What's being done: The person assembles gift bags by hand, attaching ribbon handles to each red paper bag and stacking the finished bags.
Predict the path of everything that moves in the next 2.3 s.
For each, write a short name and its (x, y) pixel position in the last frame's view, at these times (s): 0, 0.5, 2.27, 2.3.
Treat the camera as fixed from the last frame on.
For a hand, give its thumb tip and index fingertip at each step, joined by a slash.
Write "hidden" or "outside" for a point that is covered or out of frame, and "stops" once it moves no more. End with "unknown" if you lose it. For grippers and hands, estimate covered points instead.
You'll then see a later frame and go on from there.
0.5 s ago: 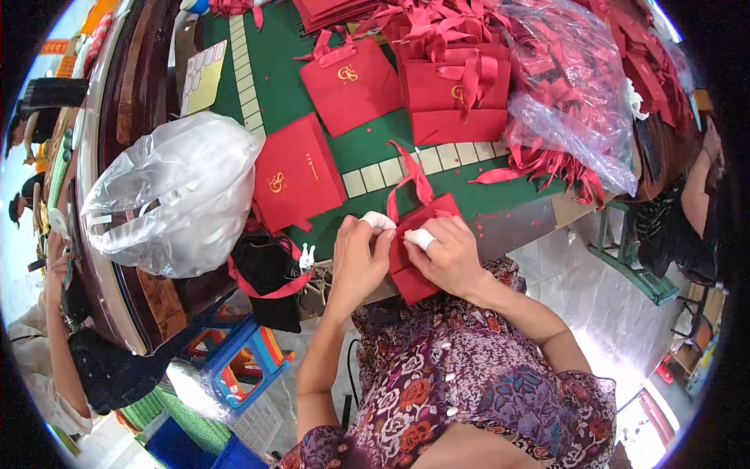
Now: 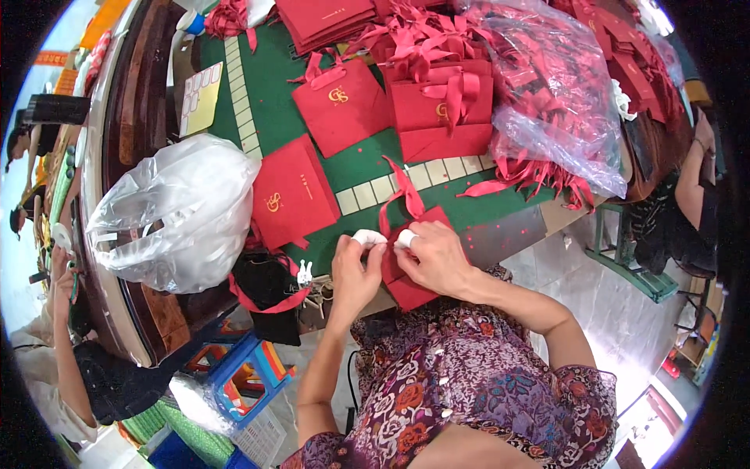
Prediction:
red paper gift bag with ribbon handles: (422, 260) (427, 249) (417, 275) (417, 276)
left hand: (378, 246)/(377, 241) (384, 244)/(381, 240) (385, 234)/(371, 233) (388, 232)/(373, 229)
right hand: (399, 253)/(405, 249) (401, 253)/(410, 251) (402, 233)/(412, 221) (404, 233)/(413, 222)

